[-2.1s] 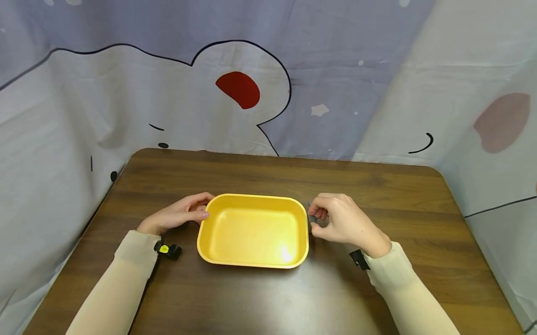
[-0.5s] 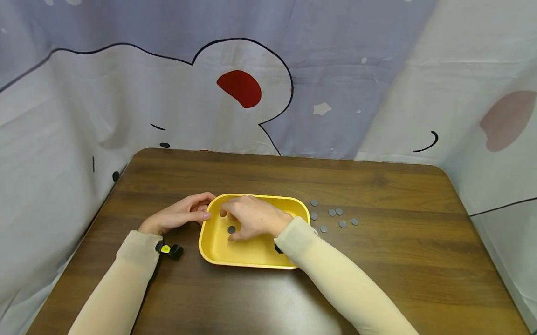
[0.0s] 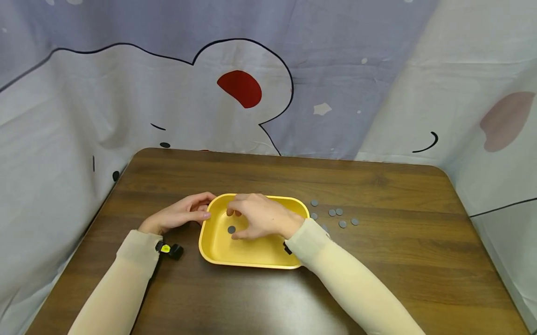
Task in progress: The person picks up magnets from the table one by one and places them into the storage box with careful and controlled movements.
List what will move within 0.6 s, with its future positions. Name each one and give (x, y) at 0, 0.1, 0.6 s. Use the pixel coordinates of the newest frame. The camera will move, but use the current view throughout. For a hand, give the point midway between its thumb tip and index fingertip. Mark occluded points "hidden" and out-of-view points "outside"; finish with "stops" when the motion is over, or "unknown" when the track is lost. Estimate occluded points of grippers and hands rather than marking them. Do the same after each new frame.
right hand: (230, 225) (233, 224) (260, 212)

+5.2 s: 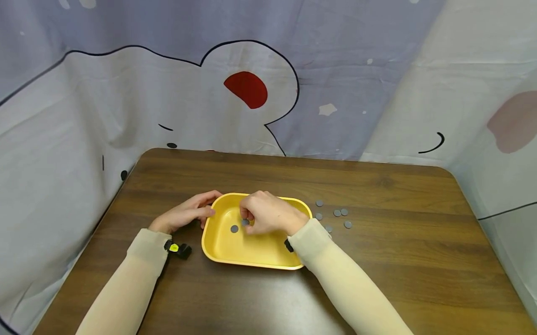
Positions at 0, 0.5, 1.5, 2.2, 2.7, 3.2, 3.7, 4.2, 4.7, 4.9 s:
gray disc magnet: (348, 224) (348, 224) (348, 224) (348, 224) (348, 224) (351, 228) (346, 227) (328, 215) (303, 207) (290, 206)
right hand: (245, 222) (236, 225) (272, 212) (326, 217) (343, 223) (347, 228) (343, 226) (325, 216) (301, 207) (288, 206)

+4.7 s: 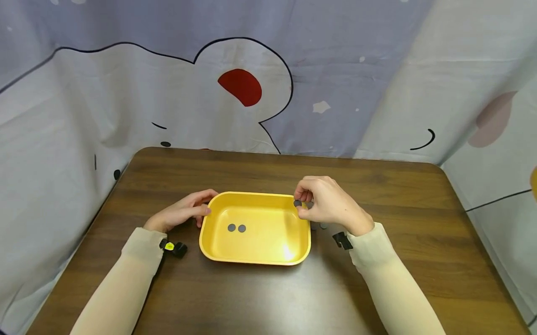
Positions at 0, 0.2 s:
gray disc magnet: (298, 203) (284, 203)
right hand: (296, 204) (283, 203)

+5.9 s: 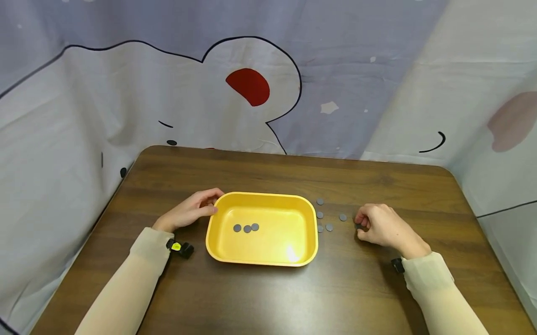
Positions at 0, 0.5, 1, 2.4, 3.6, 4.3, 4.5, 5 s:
gray disc magnet: (359, 226) (350, 222) (327, 208) (246, 227) (241, 240) stops
right hand: (355, 226) (347, 222) (325, 210) (246, 225) (236, 235) (252, 227) (262, 221) (307, 208)

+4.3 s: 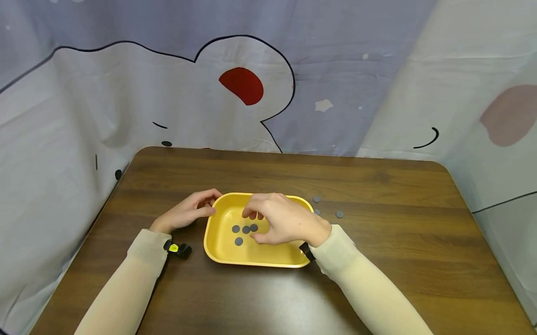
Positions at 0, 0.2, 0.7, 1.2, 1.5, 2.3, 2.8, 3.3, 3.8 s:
gray disc magnet: (340, 214) (340, 214) (340, 214) (340, 214) (340, 214) (341, 216) (339, 217) (331, 212) (305, 202)
right hand: (248, 226) (258, 220) (303, 206) (330, 208) (335, 211) (337, 216) (337, 217) (329, 212) (306, 204)

